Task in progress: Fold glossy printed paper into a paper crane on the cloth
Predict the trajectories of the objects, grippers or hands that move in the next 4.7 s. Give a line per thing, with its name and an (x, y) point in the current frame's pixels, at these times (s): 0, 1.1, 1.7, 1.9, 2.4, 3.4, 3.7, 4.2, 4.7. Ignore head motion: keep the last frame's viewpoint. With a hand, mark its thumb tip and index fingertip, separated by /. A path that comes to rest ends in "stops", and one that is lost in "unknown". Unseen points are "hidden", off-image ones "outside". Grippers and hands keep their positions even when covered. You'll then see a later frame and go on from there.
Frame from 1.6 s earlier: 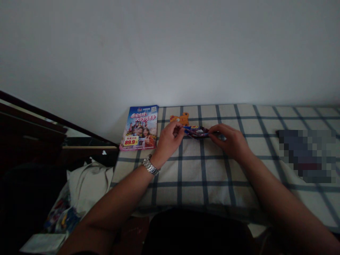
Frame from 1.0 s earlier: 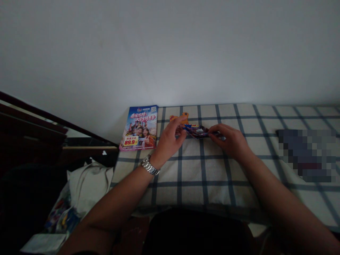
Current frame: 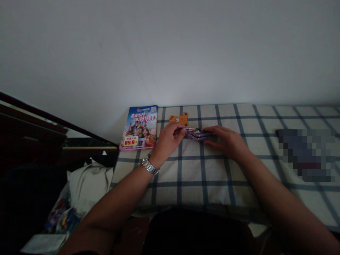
left hand: (185, 130)/(186, 129) (194, 141)/(196, 130) (195, 143)/(197, 132) (195, 142)/(197, 133) (194, 142)/(197, 133) (194, 140)/(197, 133) (193, 138)/(194, 129) (191, 135)/(191, 130) (191, 135)/(191, 130)
right hand: (207, 141)/(203, 131) (206, 143)/(202, 129) (205, 143)/(201, 134) (205, 143)/(201, 134) (205, 143)/(201, 135) (206, 142)/(205, 132) (208, 140)/(208, 132) (209, 138)/(212, 129) (210, 135)/(212, 135)

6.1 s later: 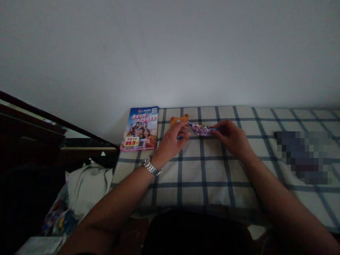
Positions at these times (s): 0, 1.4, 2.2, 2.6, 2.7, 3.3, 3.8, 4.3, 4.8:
folded glossy paper origami: (202, 130) (235, 113) stops
glossy printed flyer sheet: (141, 129) (141, 129) (141, 129) (141, 129) (141, 129) (141, 129) (141, 129) (141, 127) (177, 129)
left hand: (188, 134)/(190, 124) (189, 136)/(191, 132) (190, 136)/(191, 134) (187, 134)/(188, 131) (181, 130)/(181, 128) (162, 126)/(156, 122) (156, 124)/(156, 123) (156, 124)/(157, 124) (189, 139)/(189, 140)
right hand: (212, 132)/(216, 129) (239, 121)/(243, 119) (214, 132)/(212, 124) (209, 136)/(205, 131) (209, 136)/(206, 131) (209, 136)/(206, 131) (210, 136)/(206, 131) (210, 136)/(207, 131) (210, 134)/(206, 128)

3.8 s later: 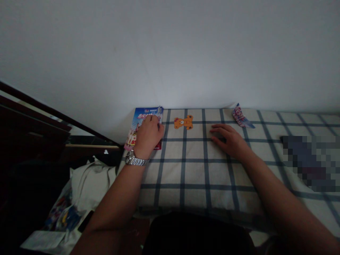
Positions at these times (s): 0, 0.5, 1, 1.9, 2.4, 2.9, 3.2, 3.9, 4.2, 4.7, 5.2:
glossy printed flyer sheet: (146, 129) (146, 127) (181, 130) (193, 138) (198, 137) (199, 136) (199, 136) (199, 136) (199, 136) (197, 135) (195, 137)
left hand: (160, 124)/(159, 124) (160, 124)/(161, 124) (193, 141)/(193, 142) (201, 147)/(203, 138) (197, 148)/(200, 135) (198, 148)/(201, 135) (199, 160)/(202, 146) (198, 156)/(199, 148) (197, 150)/(197, 148) (196, 141)/(194, 141) (195, 141)/(194, 141)
right hand: (213, 138)/(210, 133) (213, 138)/(210, 133) (214, 136)/(210, 130) (208, 143)/(203, 137) (212, 139)/(207, 134) (211, 143)/(206, 139) (211, 143)/(206, 138) (212, 142)/(206, 137) (213, 141)/(206, 136) (210, 145)/(208, 140) (211, 145)/(210, 142)

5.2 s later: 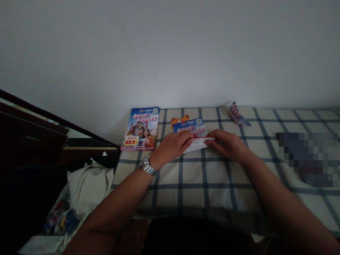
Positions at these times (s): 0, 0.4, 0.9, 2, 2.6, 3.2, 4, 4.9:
glossy printed flyer sheet: (192, 137) (196, 139) (198, 140) (198, 142) (199, 144) stops
left hand: (192, 140)/(192, 140) (193, 143)/(194, 135) (193, 144)/(194, 135) (191, 142)/(193, 130) (191, 141)/(193, 131) (189, 139)/(191, 131) stops
right hand: (209, 144)/(207, 141) (209, 142)/(210, 142) (208, 142)/(209, 139) (210, 140)/(210, 140) (209, 140)/(206, 133) (209, 139)/(208, 135) stops

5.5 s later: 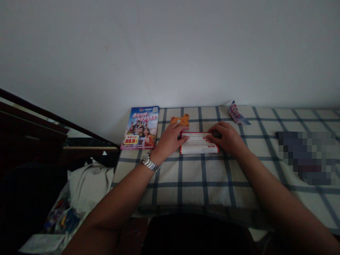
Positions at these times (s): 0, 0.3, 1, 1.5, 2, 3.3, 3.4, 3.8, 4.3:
left hand: (187, 138)/(189, 130) (187, 138)/(189, 130) (187, 138)/(189, 130) (187, 138)/(189, 130) (187, 138)/(189, 134) (194, 144)/(194, 140) (194, 143)/(195, 140) (199, 147)/(199, 139) (198, 146)/(200, 139)

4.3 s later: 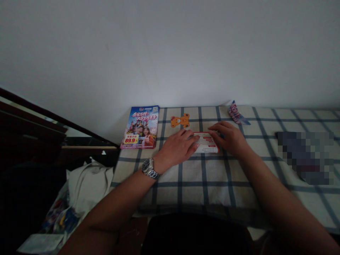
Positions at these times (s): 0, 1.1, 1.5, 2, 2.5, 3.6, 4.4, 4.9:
left hand: (198, 146)/(200, 139) (195, 147)/(199, 138) (195, 147)/(198, 139) (195, 148)/(198, 138) (195, 149)/(199, 138) (197, 152)/(199, 138) stops
right hand: (211, 133)/(208, 132) (202, 149)/(200, 139) (201, 151)/(198, 138) (200, 153)/(198, 137) (200, 153)/(199, 138) (199, 153)/(198, 138) stops

